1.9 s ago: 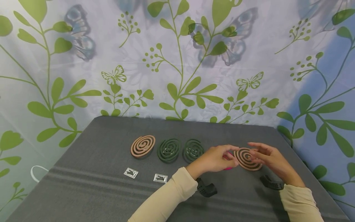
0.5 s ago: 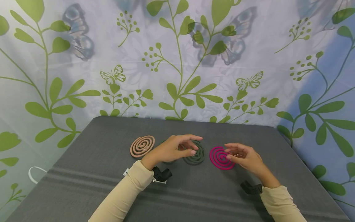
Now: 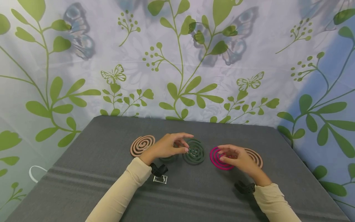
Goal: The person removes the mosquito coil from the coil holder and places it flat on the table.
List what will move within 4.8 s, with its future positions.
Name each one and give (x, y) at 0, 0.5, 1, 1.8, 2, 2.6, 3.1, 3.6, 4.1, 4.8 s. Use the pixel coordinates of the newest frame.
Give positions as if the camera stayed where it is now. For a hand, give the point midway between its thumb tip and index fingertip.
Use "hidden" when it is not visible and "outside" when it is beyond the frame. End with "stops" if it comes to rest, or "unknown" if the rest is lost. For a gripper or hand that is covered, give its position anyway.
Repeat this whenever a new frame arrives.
dark green mosquito coil: (194, 152) (194, 152) (194, 152) (194, 151) (194, 151) (196, 147) (196, 143) (197, 143) (196, 149) (192, 164)
left hand: (193, 145) (190, 145) (189, 145) (190, 146) (190, 146) (191, 143) (191, 141) (190, 143) (188, 149) (185, 163)
right hand: (222, 154) (215, 154) (210, 153) (208, 154) (208, 154) (209, 150) (210, 145) (211, 148) (209, 153) (205, 165)

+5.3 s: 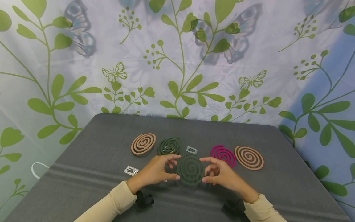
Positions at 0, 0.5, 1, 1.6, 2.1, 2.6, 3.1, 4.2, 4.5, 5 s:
dark green mosquito coil: (190, 170) (189, 175) (189, 178) stops
left hand: (183, 168) (182, 173) (181, 177) (180, 177) (178, 174) (172, 163) (165, 152) (161, 149) stops
right hand: (203, 170) (202, 175) (201, 178) (201, 179) (202, 177) (200, 173) (195, 163) (181, 144) stops

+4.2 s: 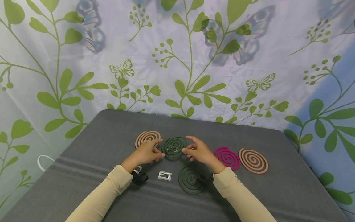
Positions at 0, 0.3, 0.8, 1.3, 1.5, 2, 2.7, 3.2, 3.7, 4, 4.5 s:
dark green mosquito coil: (174, 147) (175, 147) (174, 146) (174, 144) (174, 143) (177, 142) (184, 145) (190, 152) (196, 158) (199, 163) (206, 167)
left hand: (165, 148) (165, 148) (166, 147) (165, 144) (165, 142) (168, 142) (174, 144) (180, 150) (187, 156) (191, 160) (198, 164)
right hand: (186, 144) (186, 145) (186, 147) (187, 144) (187, 144) (191, 143) (198, 147) (204, 153) (210, 158) (214, 162) (221, 166)

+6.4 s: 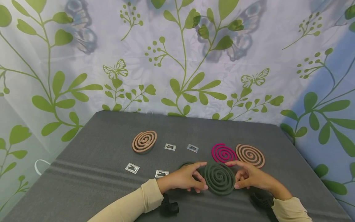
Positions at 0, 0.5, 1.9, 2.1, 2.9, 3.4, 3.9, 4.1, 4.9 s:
left hand: (210, 175) (210, 176) (209, 179) (209, 180) (194, 161) (179, 146) (160, 133) (154, 130) (139, 129)
right hand: (232, 175) (233, 176) (236, 175) (235, 174) (226, 161) (214, 155) (202, 149) (197, 148) (182, 143)

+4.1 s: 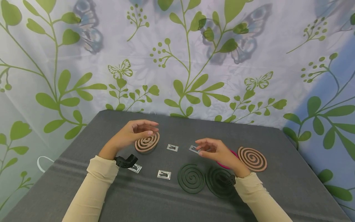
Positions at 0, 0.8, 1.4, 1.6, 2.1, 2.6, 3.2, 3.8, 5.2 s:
tan mosquito coil: (147, 141) (147, 141) (147, 141) (147, 141) (147, 141) (147, 141) (146, 140) (146, 138) (159, 133)
left hand: (157, 130) (142, 129) (138, 132) (138, 134) (138, 137) (137, 138) (137, 140) (137, 137) (149, 132)
right hand: (200, 149) (185, 144) (173, 139) (169, 138) (162, 138) (159, 139) (159, 141) (158, 137) (173, 132)

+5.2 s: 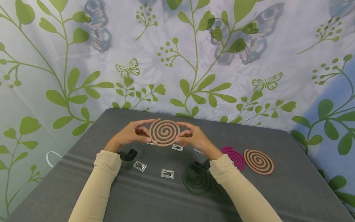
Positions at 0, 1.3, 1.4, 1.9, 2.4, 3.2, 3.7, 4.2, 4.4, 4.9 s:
tan mosquito coil: (165, 133) (192, 144) (195, 145) (204, 153) (217, 161) (238, 171) (249, 178) (258, 181) (260, 183) (262, 186)
left hand: (155, 131) (183, 141) (185, 143) (195, 150) (208, 157) (229, 168) (239, 173) (248, 179) (251, 181) (251, 183)
right hand: (179, 131) (208, 142) (210, 143) (220, 151) (231, 159) (253, 170) (265, 174) (272, 177) (275, 179) (277, 180)

